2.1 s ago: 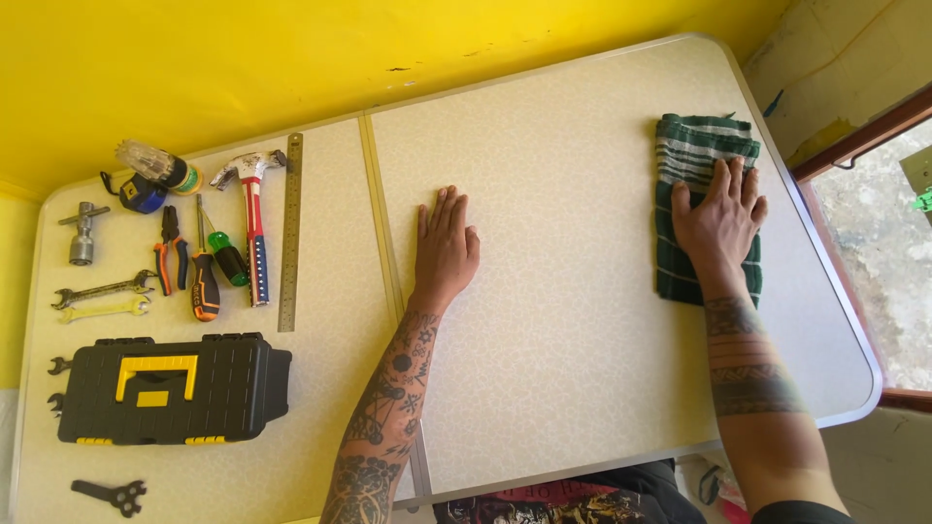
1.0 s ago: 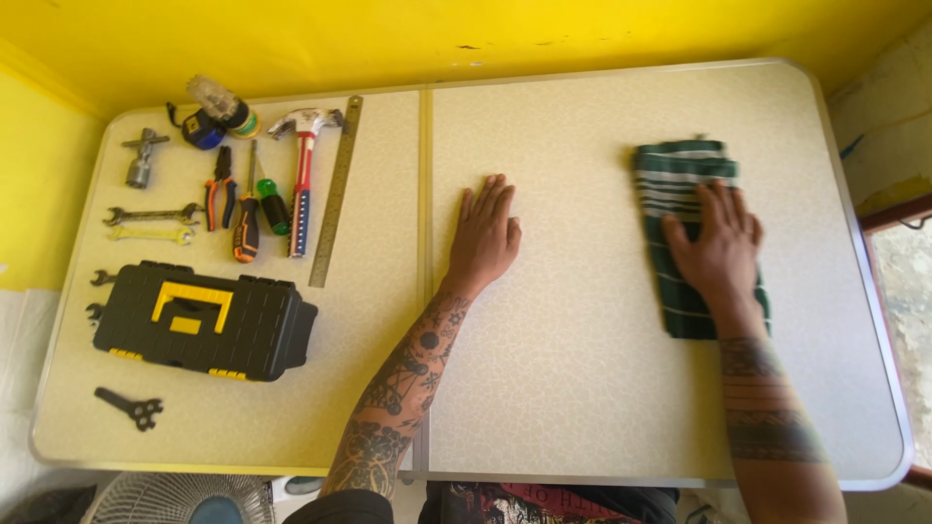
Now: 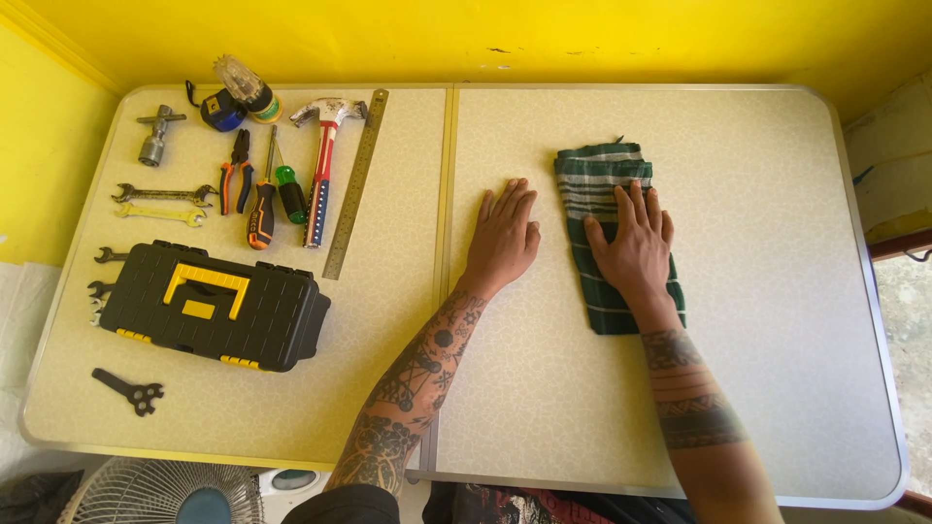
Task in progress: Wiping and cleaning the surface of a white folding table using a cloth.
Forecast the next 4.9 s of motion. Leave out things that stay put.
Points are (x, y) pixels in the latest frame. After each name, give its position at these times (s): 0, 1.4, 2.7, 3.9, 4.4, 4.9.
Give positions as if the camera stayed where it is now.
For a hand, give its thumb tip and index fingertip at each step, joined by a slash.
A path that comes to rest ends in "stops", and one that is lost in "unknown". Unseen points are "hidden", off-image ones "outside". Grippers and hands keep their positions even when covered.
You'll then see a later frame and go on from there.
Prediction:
green plaid cloth: (619, 239) (679, 277) (817, 164) (631, 279) (652, 251) (609, 268)
left hand: (532, 221)/(529, 192) (535, 222)/(529, 190) (577, 269)/(567, 205) (523, 211)/(513, 185) (538, 223)/(524, 199) (531, 214)/(523, 195)
right hand: (589, 219)/(623, 188) (638, 269)/(665, 223) (797, 134)/(845, 111) (622, 241)/(690, 217) (643, 216)/(713, 202) (578, 250)/(624, 196)

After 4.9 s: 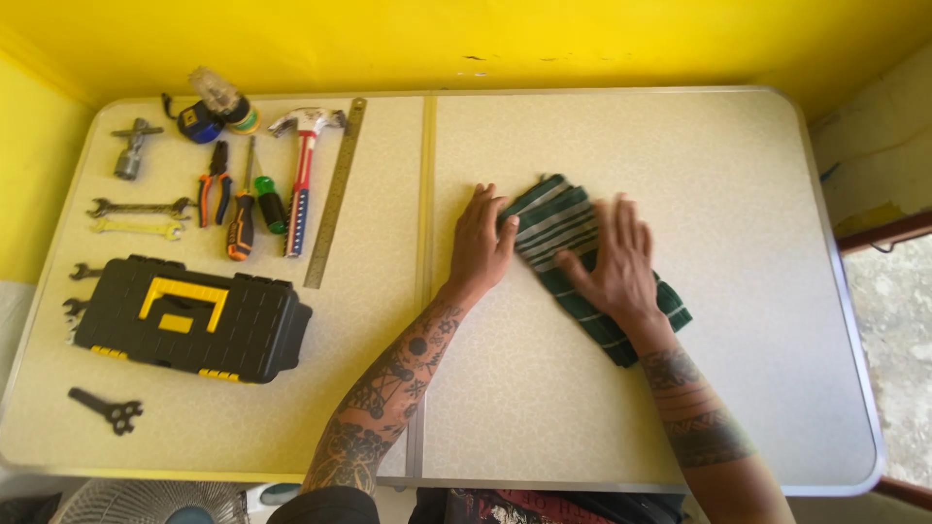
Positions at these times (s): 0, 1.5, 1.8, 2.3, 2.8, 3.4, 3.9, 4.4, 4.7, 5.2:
green plaid cloth: (590, 269) (608, 247) (645, 247) (636, 220) (623, 261) (690, 243) (612, 248) (696, 228) (605, 211) (553, 248)
left hand: (512, 217)/(503, 198) (521, 236)/(506, 198) (519, 237)/(505, 199) (519, 236)/(505, 199) (519, 237)/(505, 199) (519, 235)/(505, 198) (519, 235)/(505, 198) (521, 233)/(505, 197) (504, 226)/(486, 196) (467, 231)/(445, 200)
right hand: (559, 252)/(603, 197) (562, 235)/(595, 196) (598, 234)/(632, 195) (598, 198)/(644, 172) (577, 266)/(596, 218) (651, 218)/(694, 194) (568, 242)/(597, 202) (657, 206)/(693, 183) (576, 190)/(611, 169) (517, 244)/(532, 202)

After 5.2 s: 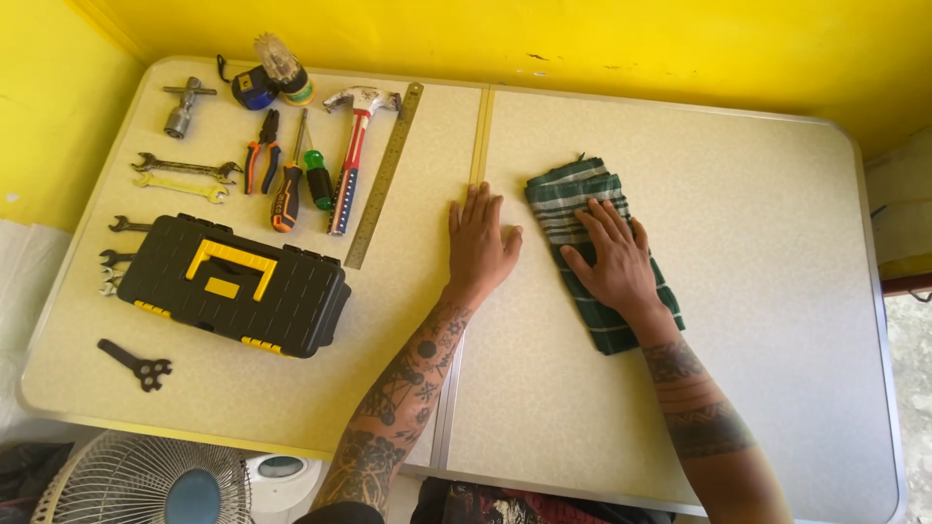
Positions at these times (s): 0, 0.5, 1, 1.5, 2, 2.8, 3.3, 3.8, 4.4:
green plaid cloth: (603, 255) (669, 245) (569, 238) (661, 243) (684, 209) (532, 221) (543, 242) (537, 195) (451, 245)
left hand: (515, 229)/(496, 195) (514, 228)/(496, 196) (496, 224)/(493, 192) (510, 228)/(495, 196) (495, 220)/(496, 195) (541, 221)/(521, 179) (588, 253)/(538, 213) (570, 210)/(549, 157) (488, 249)/(445, 207)
right hand: (567, 246)/(586, 206) (635, 222)/(667, 195) (532, 222)/(562, 190) (623, 232)/(643, 196) (664, 180)/(705, 170) (584, 199)/(614, 171) (610, 217)/(644, 189) (623, 218)/(651, 189) (621, 218)/(650, 188)

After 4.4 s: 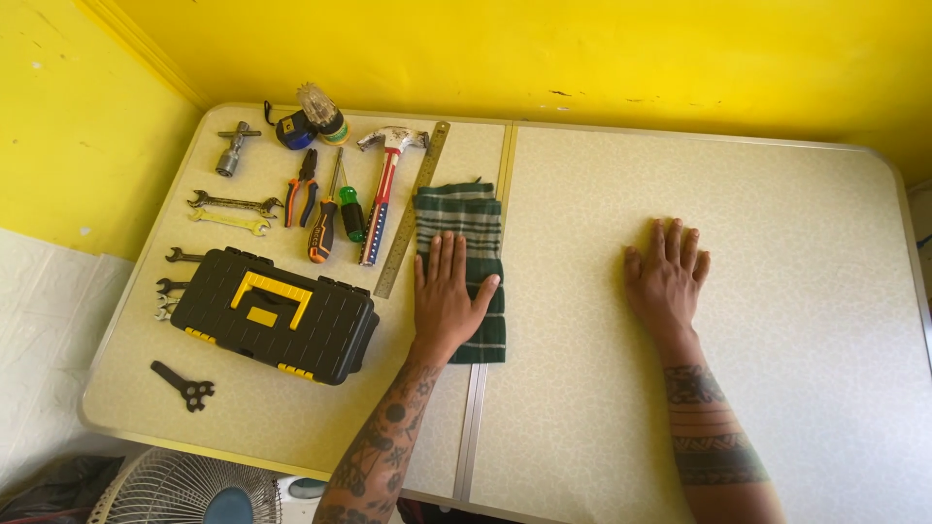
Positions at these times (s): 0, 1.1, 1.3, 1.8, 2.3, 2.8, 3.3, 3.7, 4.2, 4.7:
green plaid cloth: (460, 274) (495, 244) (489, 276) (544, 296) (541, 260) (496, 266) (526, 302) (529, 281) (463, 274) (482, 323)
left hand: (496, 278)/(455, 237) (533, 253)/(498, 207) (526, 289)/(494, 239) (579, 319)/(555, 261) (575, 277)/(550, 223) (532, 278)/(499, 230) (565, 322)/(536, 266) (566, 301)/(540, 244) (500, 282)/(461, 238) (521, 342)/(485, 288)

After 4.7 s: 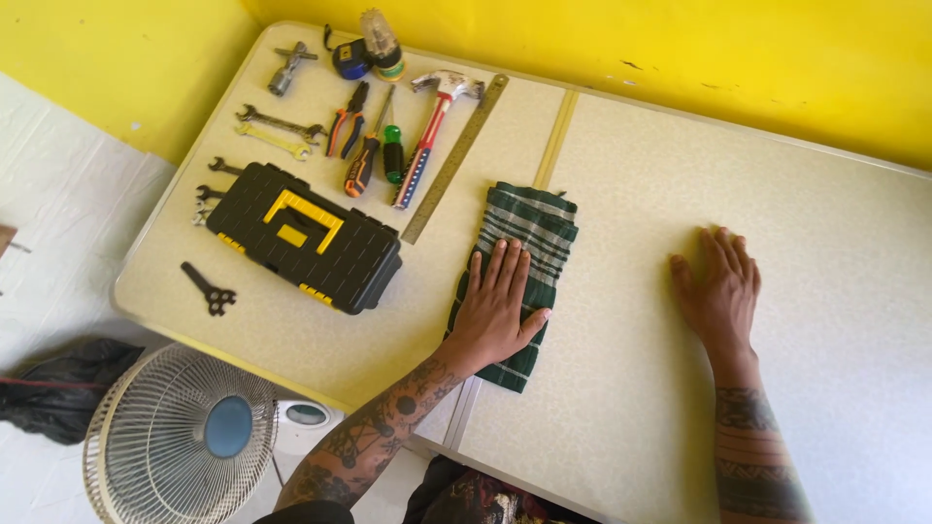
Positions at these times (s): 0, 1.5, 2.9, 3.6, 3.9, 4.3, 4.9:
green plaid cloth: (511, 285) (551, 237) (514, 244) (628, 273) (535, 236) (508, 270) (594, 256)
left hand: (546, 311)/(521, 252) (586, 258)/(561, 204) (551, 259)/(514, 210) (647, 306)/(639, 241) (564, 257)/(540, 200) (541, 291)/(514, 235) (629, 286)/(611, 225)
right hand: (675, 259)/(707, 231) (684, 271)/(713, 245) (687, 271)/(717, 245) stops

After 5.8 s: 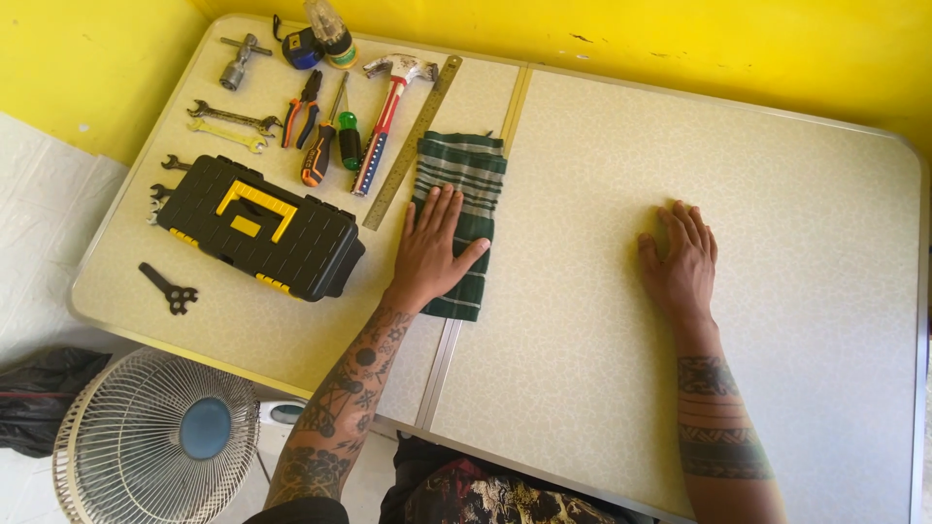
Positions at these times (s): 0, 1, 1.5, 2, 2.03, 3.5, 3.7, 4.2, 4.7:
green plaid cloth: (451, 226) (573, 261) (482, 255) (492, 219) (496, 219) (463, 223) (520, 197) (580, 246) (500, 237)
left hand: (485, 243)/(455, 191) (599, 299)/(587, 232) (503, 283)/(487, 221) (536, 230)/(492, 185) (540, 232)/(497, 186) (506, 229)/(461, 192) (565, 207)/(523, 165) (604, 290)/(602, 226) (527, 266)/(510, 207)

